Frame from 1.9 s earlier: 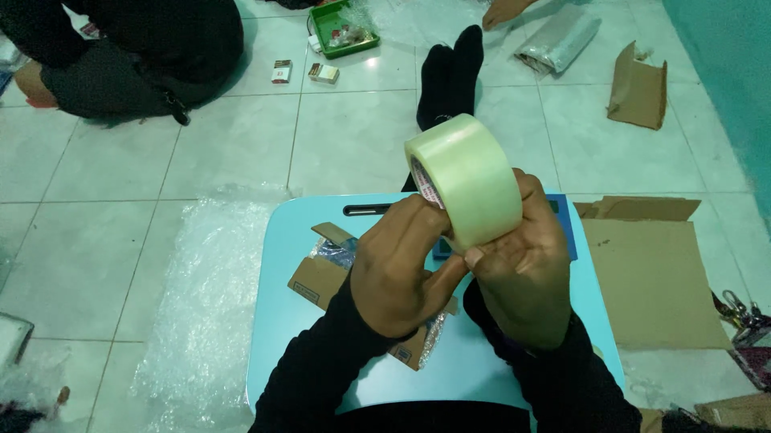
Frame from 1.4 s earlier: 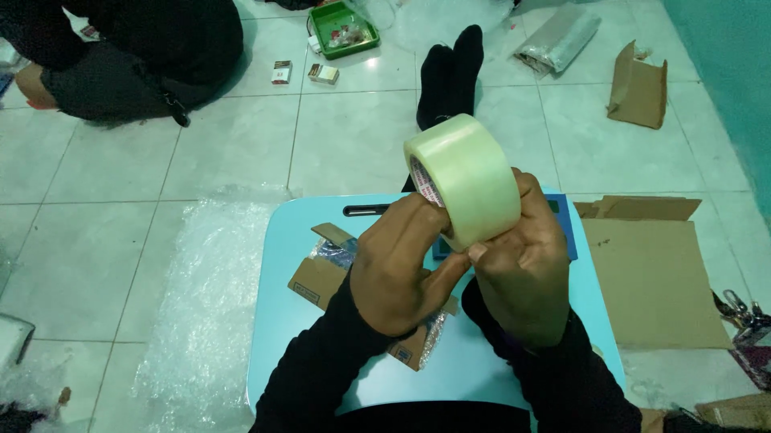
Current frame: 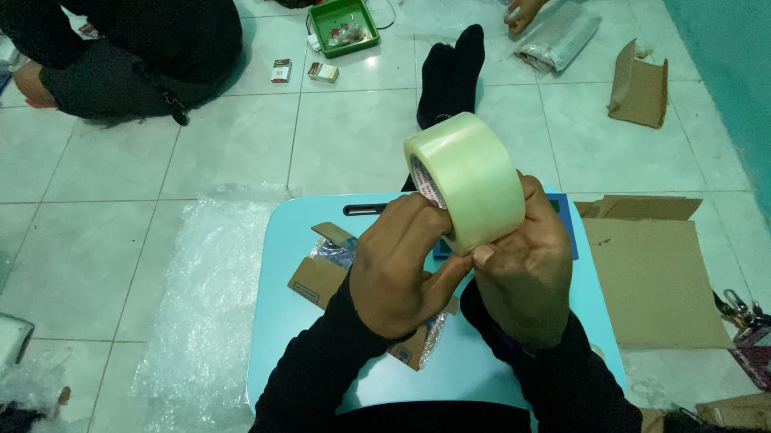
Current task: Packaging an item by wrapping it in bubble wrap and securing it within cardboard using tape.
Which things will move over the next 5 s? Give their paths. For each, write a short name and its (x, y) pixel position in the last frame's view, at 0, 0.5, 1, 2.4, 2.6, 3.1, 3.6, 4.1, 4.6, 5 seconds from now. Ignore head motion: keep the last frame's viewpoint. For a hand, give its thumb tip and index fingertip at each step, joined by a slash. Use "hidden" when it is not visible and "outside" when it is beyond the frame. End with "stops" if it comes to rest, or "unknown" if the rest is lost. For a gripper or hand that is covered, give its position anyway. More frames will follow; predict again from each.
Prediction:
right hand: (483, 245)/(486, 192) (486, 245)/(481, 189) (488, 240)/(476, 199) (510, 235)/(474, 200) (509, 236)/(474, 195) (502, 239)/(472, 194) (495, 241)/(473, 193) (501, 243)/(470, 195) stops

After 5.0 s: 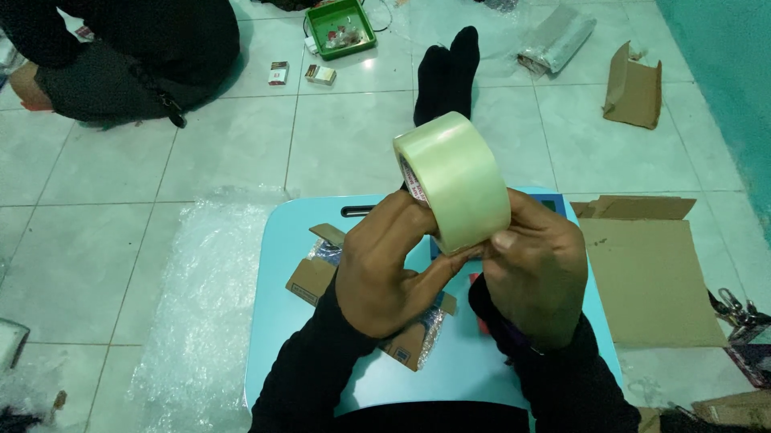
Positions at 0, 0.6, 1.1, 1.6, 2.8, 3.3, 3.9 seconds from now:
left hand: (471, 253)/(458, 213) (471, 254)/(457, 213) (472, 255)/(456, 216) (469, 252)/(456, 212) (457, 246)/(454, 223) (447, 240)/(446, 219) (443, 237)/(440, 212)
right hand: (503, 240)/(472, 193) (496, 241)/(472, 192) (489, 244)/(472, 196) (484, 246)/(472, 191) (443, 239)/(458, 181) stops

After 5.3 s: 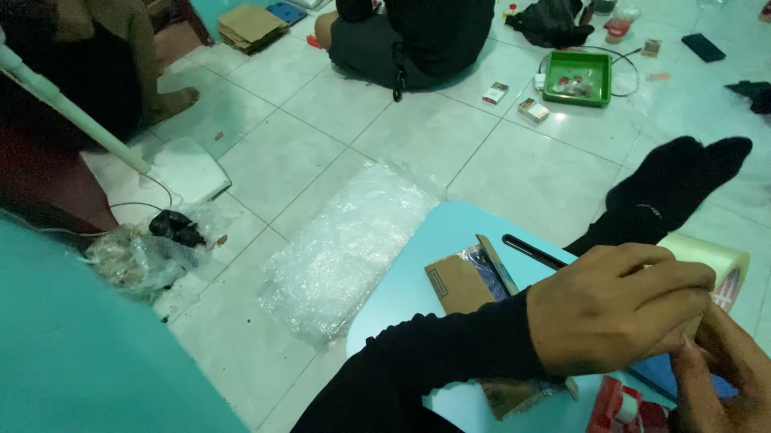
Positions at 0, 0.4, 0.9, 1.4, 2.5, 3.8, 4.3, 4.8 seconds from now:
roll of clear packing tape: (706, 274) (701, 267) (726, 276) (712, 285) (730, 277) (706, 284) (724, 283) (719, 284)
left hand: (685, 333)/(704, 296) (689, 321)/(702, 290) (698, 333)/(729, 302) (680, 322)/(698, 287) (680, 310)/(721, 287) (670, 298)/(688, 274) (681, 313)/(718, 286) (669, 302)/(694, 283)
right hand: (677, 333)/(700, 291) (682, 330)/(705, 301) (696, 331)/(724, 301) (673, 333)/(708, 301) (675, 320)/(713, 295) (653, 322)/(689, 296) (676, 319)/(708, 294) (666, 318)/(705, 295)

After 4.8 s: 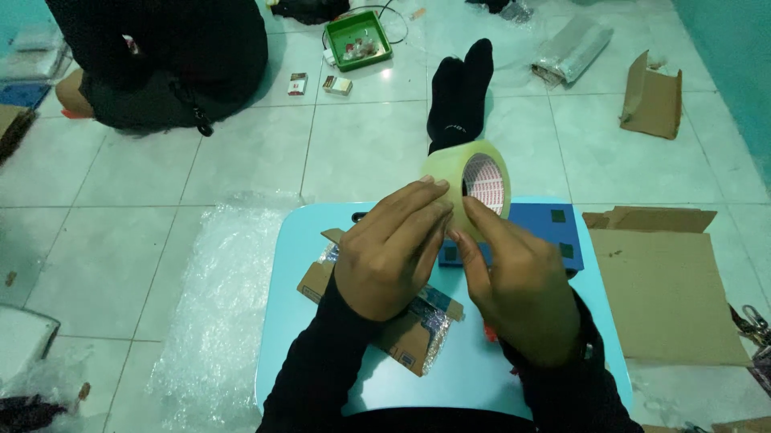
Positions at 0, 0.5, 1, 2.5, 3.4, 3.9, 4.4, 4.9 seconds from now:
roll of clear packing tape: (467, 190) (464, 189) (471, 188) (471, 192) (485, 209) (482, 221) (481, 230) (474, 229)
left hand: (444, 225)/(445, 203) (445, 214)/(444, 188) (440, 213)/(447, 182) (451, 213)/(448, 193) (454, 224)/(454, 195) (448, 228)/(448, 209) (444, 245)/(441, 217) (444, 233)/(439, 220)
right hand: (455, 236)/(471, 200) (455, 233)/(470, 197) (464, 231)/(480, 197) (463, 234)/(478, 202) (470, 238)/(487, 201) (464, 248)/(483, 215) (459, 258)/(475, 218) (455, 252)/(472, 214)

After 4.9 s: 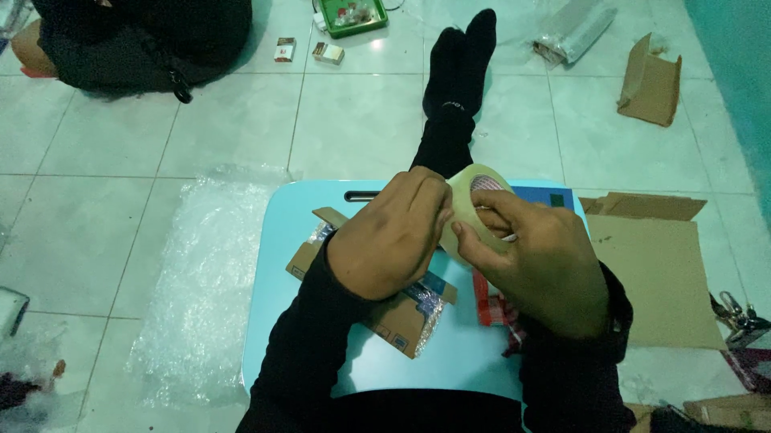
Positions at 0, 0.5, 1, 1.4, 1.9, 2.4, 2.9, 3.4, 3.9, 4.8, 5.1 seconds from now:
roll of clear packing tape: (478, 214) (475, 218) (450, 242) (453, 224) (454, 215) (458, 218) (461, 221) (476, 237) (472, 237) (489, 260) (498, 268)
left hand: (448, 218)/(443, 204) (447, 216)/(442, 204) (461, 236)/(446, 180) (476, 273)/(455, 175) (483, 266)/(444, 159) (483, 269)/(451, 175) (485, 266)/(466, 176) (482, 291)/(478, 179) (486, 290)/(474, 167) (494, 286)/(487, 212) (488, 329)/(515, 225)
right hand: (457, 237)/(475, 198) (457, 233)/(475, 195) (462, 214)/(460, 210) (472, 217)/(483, 206) (469, 217)/(485, 209) (478, 228)/(515, 194) (474, 212)/(489, 205) (490, 206)/(499, 196) (492, 187)/(494, 180) (538, 160)/(539, 159) (558, 164)/(561, 166)

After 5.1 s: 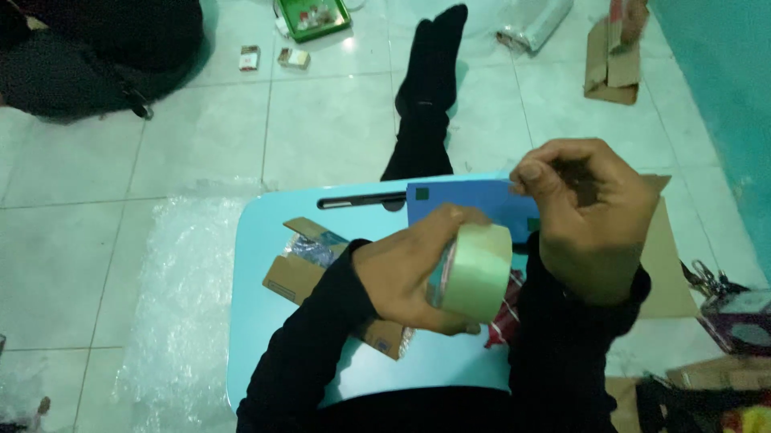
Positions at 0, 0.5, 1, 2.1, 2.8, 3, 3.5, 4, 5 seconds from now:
roll of clear packing tape: (472, 273) (478, 361) (470, 383) (464, 385) (461, 391) (459, 393) (461, 426) stops
left hand: (466, 335)/(488, 226) (473, 396)/(472, 298) (488, 416)/(465, 331) (472, 382)/(476, 345) (477, 405)/(469, 335) (474, 408)/(445, 323) outside/(481, 391) outside/(472, 387) (470, 432)/(470, 382)
right hand: (525, 162)/(529, 164) (517, 214)/(521, 208) (507, 255)/(510, 250) (487, 245)/(491, 241) (492, 235)/(496, 235) (483, 231)/(489, 232) (459, 239)/(464, 239) (443, 252)/(451, 251) (445, 256)/(458, 244)

